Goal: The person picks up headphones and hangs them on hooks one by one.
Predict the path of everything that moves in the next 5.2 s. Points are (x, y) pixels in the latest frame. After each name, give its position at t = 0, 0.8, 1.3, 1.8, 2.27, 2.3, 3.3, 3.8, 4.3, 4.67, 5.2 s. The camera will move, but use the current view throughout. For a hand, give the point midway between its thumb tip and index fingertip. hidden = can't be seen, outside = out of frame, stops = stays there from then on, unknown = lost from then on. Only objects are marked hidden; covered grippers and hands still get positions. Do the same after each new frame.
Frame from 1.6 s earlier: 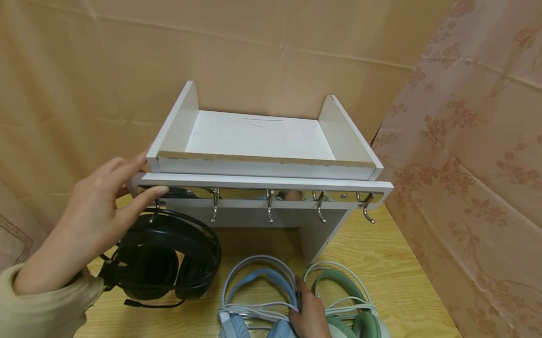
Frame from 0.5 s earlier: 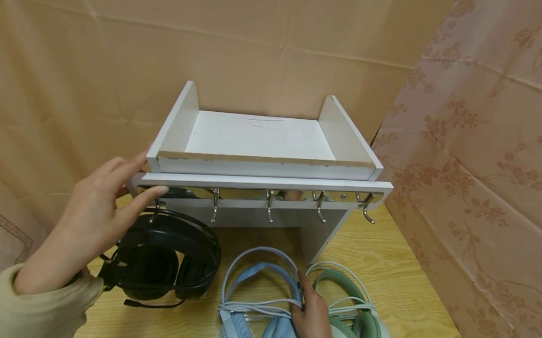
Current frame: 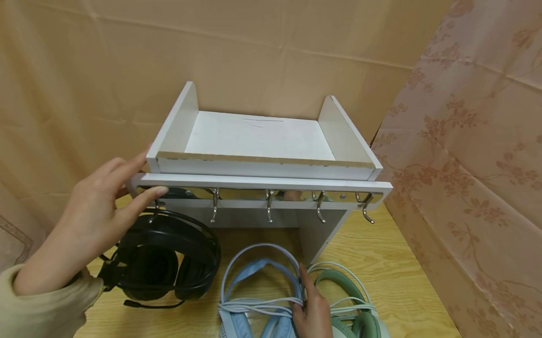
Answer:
light blue headphones: (259, 302) (261, 299) (262, 296) (264, 294) (265, 293) (265, 293) (268, 290) (269, 287) (271, 284) (273, 282) (272, 278)
right hand: (300, 285) (303, 282) (306, 281) (308, 282) (310, 282) (310, 283) (313, 279) (316, 274) (319, 270) (322, 269) (322, 265)

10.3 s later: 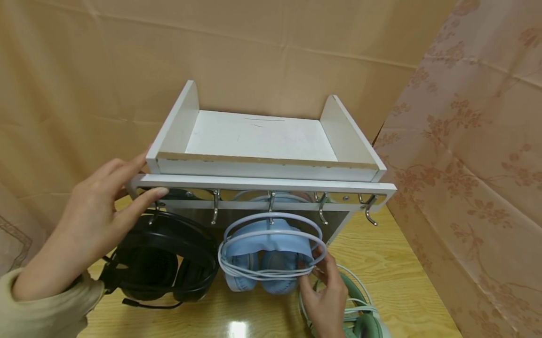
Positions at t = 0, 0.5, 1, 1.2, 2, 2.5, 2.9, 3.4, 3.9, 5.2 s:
right hand: (309, 255) (307, 259) (307, 260) (308, 261) (309, 261) (313, 261) (312, 265) (313, 267) (318, 269) (345, 281)

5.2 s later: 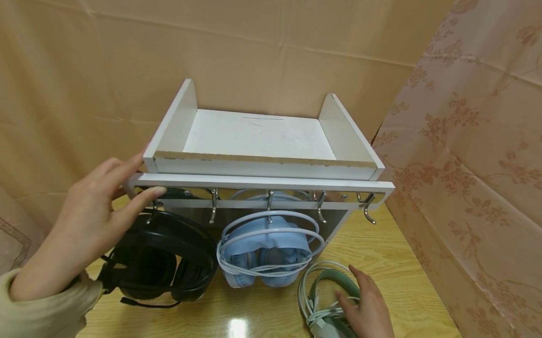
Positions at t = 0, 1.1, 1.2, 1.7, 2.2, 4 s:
right hand: (344, 280) (359, 288) (360, 289) (363, 294) (366, 299) (366, 313)

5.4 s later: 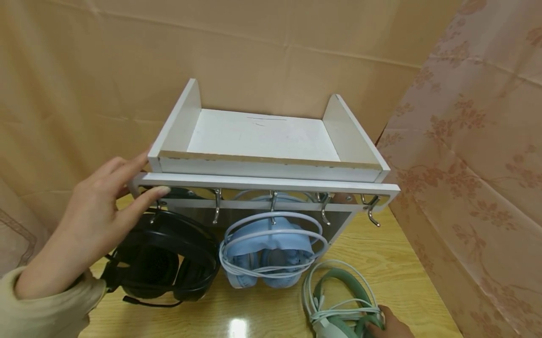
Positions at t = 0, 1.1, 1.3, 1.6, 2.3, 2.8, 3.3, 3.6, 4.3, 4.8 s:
mint green headphones: (346, 310) (349, 307) (349, 307) (350, 306) (351, 304) (352, 302) (353, 300) (356, 298) (359, 295) (364, 292)
right hand: (373, 320) (380, 314) (381, 315) (381, 314) (379, 311) (378, 307) (381, 303) (385, 301) (388, 297) (389, 293)

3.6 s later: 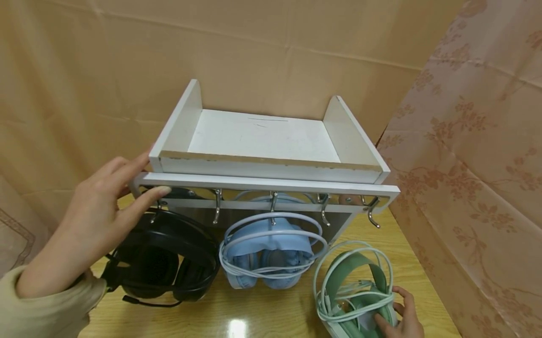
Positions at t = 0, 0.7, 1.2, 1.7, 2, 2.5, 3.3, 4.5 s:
mint green headphones: (356, 300) (358, 296) (363, 293) (367, 291) (370, 290) (372, 290) (377, 286) (379, 280)
right hand: (384, 302) (387, 299) (389, 294) (394, 292) (396, 292) (398, 292) (403, 289) (405, 282)

